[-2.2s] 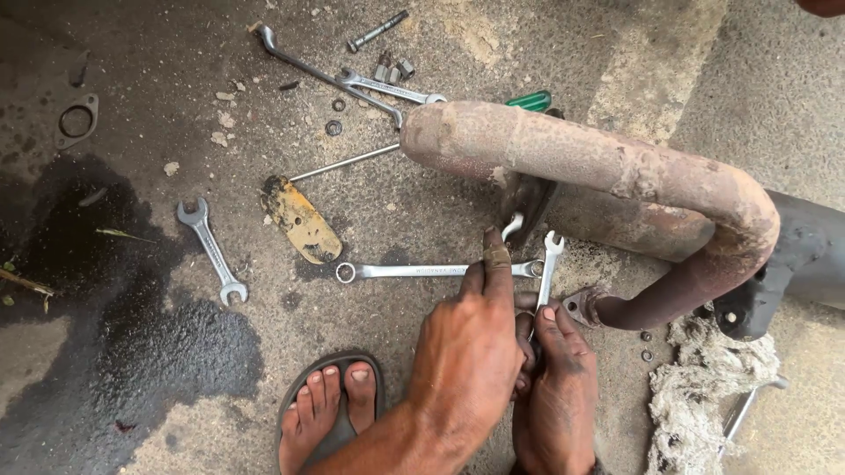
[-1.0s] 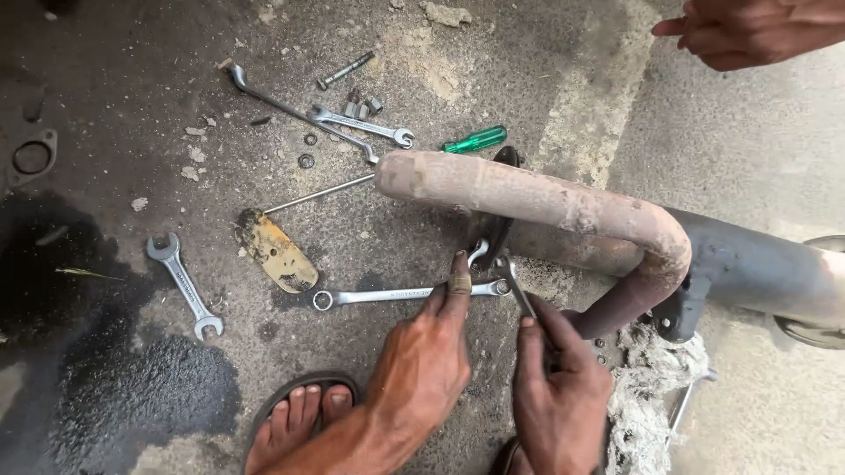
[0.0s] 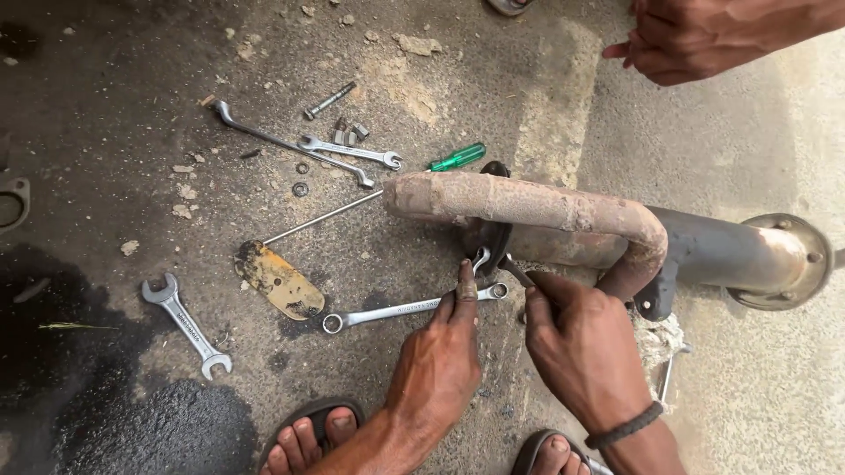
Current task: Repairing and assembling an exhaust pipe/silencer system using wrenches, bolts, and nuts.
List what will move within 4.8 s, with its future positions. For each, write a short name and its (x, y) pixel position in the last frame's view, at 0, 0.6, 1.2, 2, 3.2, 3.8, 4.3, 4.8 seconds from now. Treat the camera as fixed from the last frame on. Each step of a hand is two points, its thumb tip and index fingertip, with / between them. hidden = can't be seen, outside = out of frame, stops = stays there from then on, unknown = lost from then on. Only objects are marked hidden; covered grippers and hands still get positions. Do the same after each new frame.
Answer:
small open-end wrench: (531, 284) (501, 311) (535, 301) (529, 282) (516, 313) (551, 297) (553, 277) (544, 267)
offset ring wrench: (478, 264) (482, 262) (481, 309) (486, 266) (471, 311) (465, 278) (481, 268) hidden
left hand: (463, 337)/(456, 266) (479, 323)/(460, 257) (491, 319)/(468, 268) (484, 334)/(463, 272) (482, 318)/(486, 306) (460, 302)/(465, 283) (463, 322)/(454, 253) (482, 338)/(477, 243)
right hand: (533, 289)/(527, 284) (499, 334)/(506, 327) (542, 321)/(548, 305) (534, 304)/(537, 285) (516, 331)/(522, 324) (552, 304)/(554, 303) (552, 274)/(557, 269) (536, 269)/(540, 264)

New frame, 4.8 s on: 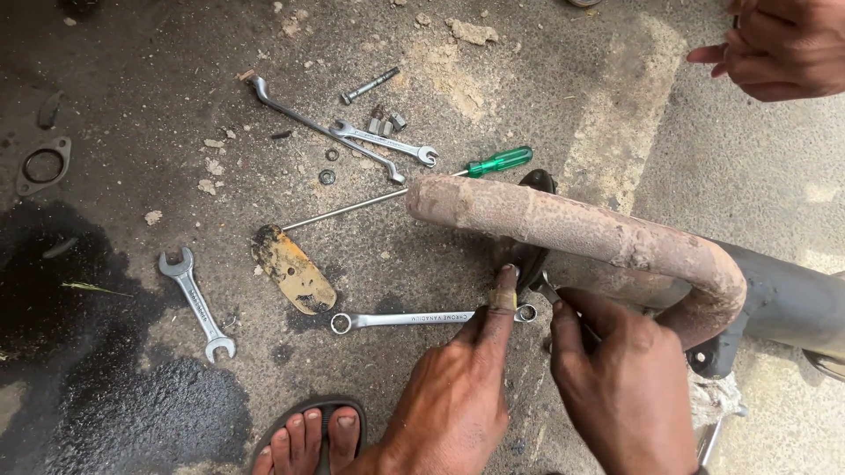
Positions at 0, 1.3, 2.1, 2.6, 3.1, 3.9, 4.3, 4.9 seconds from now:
rusty exhaust pipe and silencer assembly: (640, 274) (640, 274) (640, 274) (640, 274) (640, 274) (640, 274) (638, 258) (653, 250)
small open-end wrench: (565, 306) (549, 354) (536, 315) (563, 366) (480, 405) stops
offset ring wrench: hidden (510, 285) (513, 274) (440, 345) (394, 338) (497, 377) (500, 377) hidden
long double ring wrench: (433, 318) (433, 318) (433, 318) (433, 318) (433, 318) (526, 396) (539, 392) (568, 384)
left hand: (485, 374)/(493, 268) (498, 360)/(478, 272) (492, 360)/(486, 267) (439, 363)/(420, 282) (405, 355)/(388, 289) (765, 262)/(823, 125) (685, 94)/(620, 96) (686, 79)/(613, 112)
right hand: (556, 307)/(561, 301) (533, 366)/(537, 344) (539, 315)/(509, 314) (567, 353)/(529, 365) (484, 375)/(485, 347) (817, 47)/(758, 98) (768, 84)/(710, 92) (725, 66)/(698, 86)

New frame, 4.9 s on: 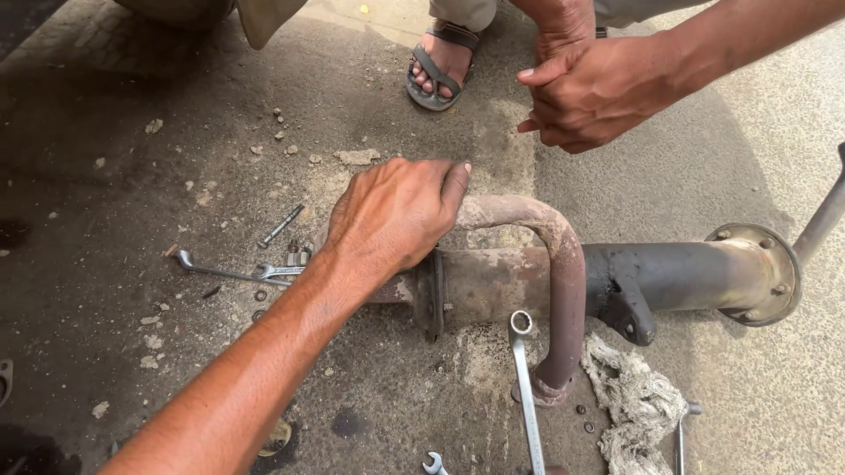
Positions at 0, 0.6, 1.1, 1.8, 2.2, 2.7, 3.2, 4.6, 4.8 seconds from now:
rusty exhaust pipe and silencer assembly: (551, 277) (548, 272) (545, 268) (539, 269) stops
long double ring wrench: (531, 422) (493, 384) (455, 380) (456, 383) (479, 377) (472, 369) (445, 369) (483, 387) (487, 398)
left hand: (463, 168)/(439, 197) (452, 161)/(431, 194) (446, 160)/(427, 196) (440, 159)/(419, 196) (438, 161)/(417, 199) (438, 158)/(418, 198) (443, 157)/(420, 193) (441, 153)/(426, 176) (438, 153)/(424, 174)
right hand: (555, 118)/(541, 138) (555, 105)/(541, 116) (471, 410)/(469, 455) (479, 411)/(473, 449) (482, 397)/(474, 443) (470, 399)/(458, 437) (459, 402)/(451, 439) (446, 420)/(438, 414) (450, 436)/(444, 425)

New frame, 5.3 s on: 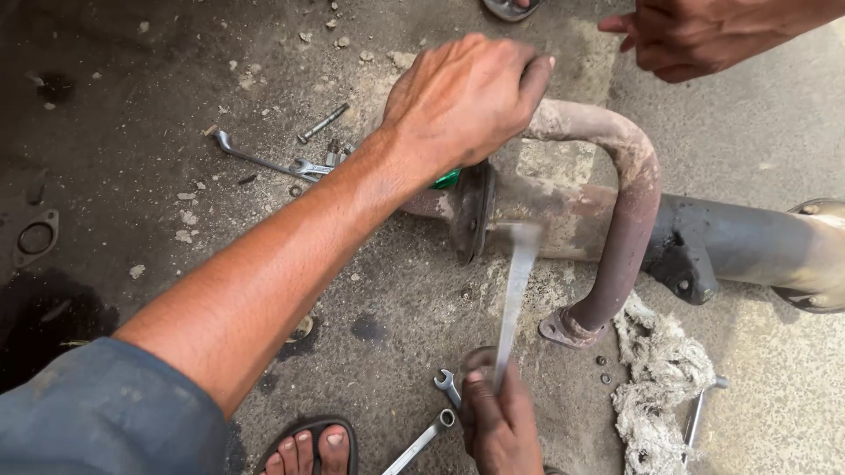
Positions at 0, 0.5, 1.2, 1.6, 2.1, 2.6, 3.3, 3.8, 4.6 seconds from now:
rusty exhaust pipe and silencer assembly: (610, 224) (608, 234) (601, 222) (592, 208) (583, 208) (564, 214) stops
small open-end wrench: (456, 398) (456, 398) (456, 398) (456, 398) (456, 398) (473, 396) (501, 387) (499, 326) (486, 244)
offset ring wrench: (411, 451) (411, 451) (411, 451) (411, 451) (411, 451) (420, 422) (420, 338) (439, 332) (440, 326)
long double ring wrench: (507, 336) (491, 344) (512, 337) (523, 344) (524, 359) stops
left hand: (541, 65)/(513, 92) (537, 66)/(509, 98) (534, 67)/(504, 101) (522, 66)/(492, 100) (551, 138)/(510, 134) (419, 404)/(421, 357) (420, 361)/(415, 302) (439, 315)/(433, 286) (439, 310)/(441, 288)
right hand: (476, 373)/(470, 367) (467, 384)/(463, 377) outside/(645, 37) (624, 39)/(621, 38) (662, 10)/outside (519, 458)/(523, 420) (535, 439)/(525, 438) (528, 379)/(511, 394) (527, 322)/(530, 321)

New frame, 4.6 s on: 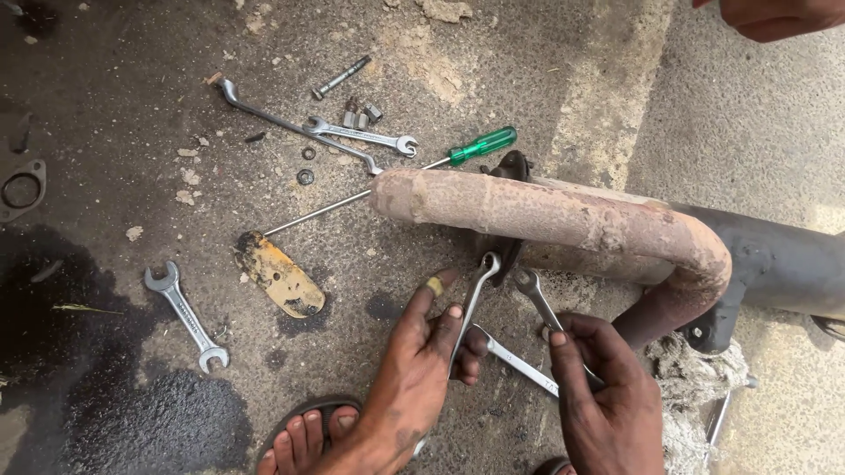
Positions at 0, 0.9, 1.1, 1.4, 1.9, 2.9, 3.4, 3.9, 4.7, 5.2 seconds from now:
small open-end wrench: (549, 317) (540, 435) (536, 408) (543, 397) (551, 350) (447, 277) (436, 295) (451, 335) (463, 313) (465, 308)
offset ring wrench: (458, 343) (482, 418) (469, 399) (429, 331) (459, 343) (476, 322) (593, 355) (419, 332) (473, 359) (471, 350)
left hand: (457, 313)/(459, 282) (441, 408)/(459, 333) (446, 415)/(451, 366) (433, 358)/(437, 313) (475, 360)/(463, 309) (471, 368)/(476, 320) (555, 398)/(570, 351) (412, 336)/(431, 299) (465, 335)/(504, 324) (466, 329)/(501, 319)
right hand: (555, 336)/(556, 331) (509, 375)/(512, 376) (527, 336)/(527, 317) (574, 340)/(561, 318) (567, 333)/(556, 307) (536, 298)/(540, 260) (507, 322)/(537, 284) (524, 324)/(528, 287) (532, 316)/(538, 284) (547, 292)/(544, 280)

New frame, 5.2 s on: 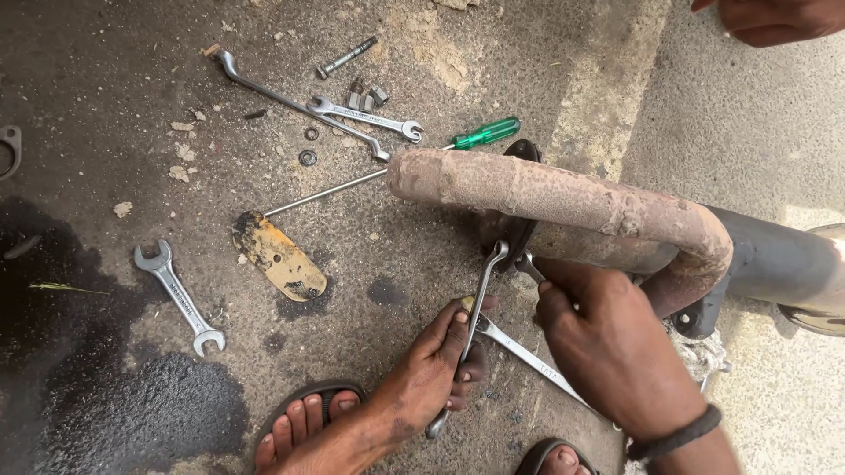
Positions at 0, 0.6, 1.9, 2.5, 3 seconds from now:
small open-end wrench: (540, 277) (534, 260) (545, 273) (531, 267) (515, 279)
offset ring wrench: (469, 336) (460, 319) (471, 319) (465, 322) (462, 322)
right hand: (548, 279)/(543, 268) (544, 273)/(535, 276) (553, 272)/(547, 266) (541, 289)/(537, 305) (509, 303)/(519, 263)

